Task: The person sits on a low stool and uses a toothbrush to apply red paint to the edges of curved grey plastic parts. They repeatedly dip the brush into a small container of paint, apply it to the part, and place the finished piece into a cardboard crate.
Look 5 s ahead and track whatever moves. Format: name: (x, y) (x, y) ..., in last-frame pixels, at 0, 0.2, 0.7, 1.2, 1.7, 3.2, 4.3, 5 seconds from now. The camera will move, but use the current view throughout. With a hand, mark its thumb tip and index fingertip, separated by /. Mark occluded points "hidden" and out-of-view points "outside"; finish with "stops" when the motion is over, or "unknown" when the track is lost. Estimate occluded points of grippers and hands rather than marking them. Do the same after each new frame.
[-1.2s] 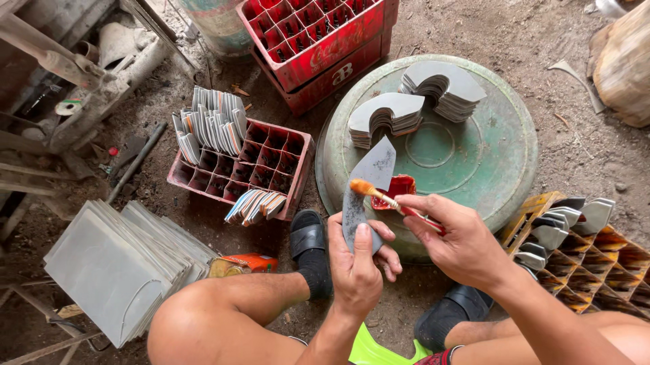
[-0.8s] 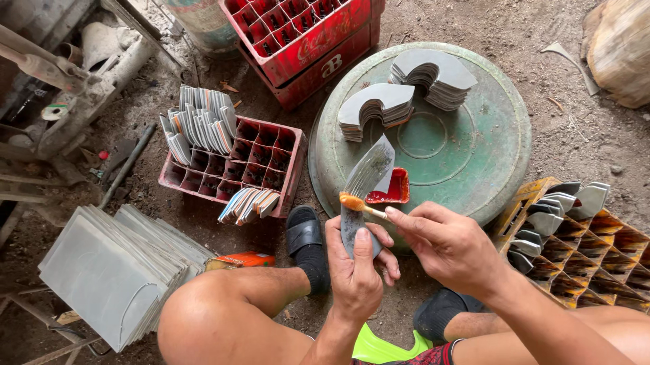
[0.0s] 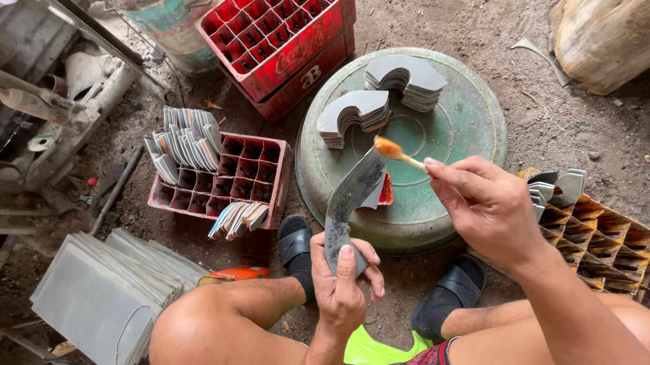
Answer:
toothbrush with orange-stained bristles: (418, 165) (410, 198) (406, 206) (378, 245) (379, 227) (461, 155) (434, 168) (411, 172)
curved grey plastic part: (346, 197) (343, 198) (343, 197) (351, 205) (348, 206) (368, 206) (375, 204) (368, 199)
left hand: (345, 248)/(346, 241) (341, 247)/(344, 236) (342, 244)/(344, 241) (312, 282)/(352, 241) (307, 282)/(348, 240) (346, 267)/(334, 227) (357, 258)/(337, 226) (354, 244)/(333, 218)
right hand: (436, 187)/(428, 163) (436, 215)/(419, 196) (429, 223)/(413, 202) (408, 255)/(384, 241) (407, 238)/(385, 219) (473, 180)/(466, 153) (456, 193)/(437, 168) (427, 202)/(413, 174)

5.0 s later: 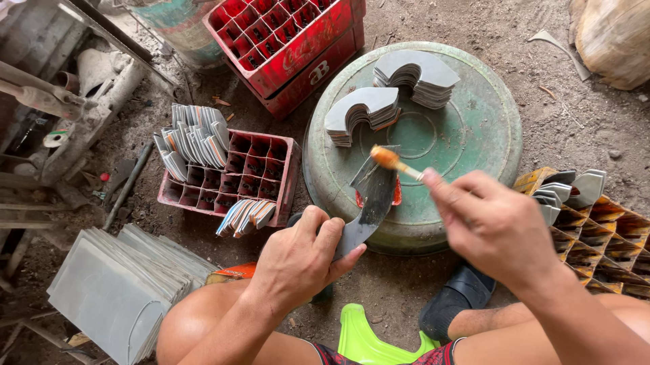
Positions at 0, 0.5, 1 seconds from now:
toothbrush with orange-stained bristles: (418, 175) (394, 220) (372, 241)
curved grey plastic part: (374, 204) (359, 190) (349, 180)
left hand: (360, 249)/(338, 223) (322, 235)/(325, 212) (316, 231)/(293, 180)
right hand: (436, 206)/(421, 178) (420, 241)/(397, 216) (407, 258)/(378, 234)

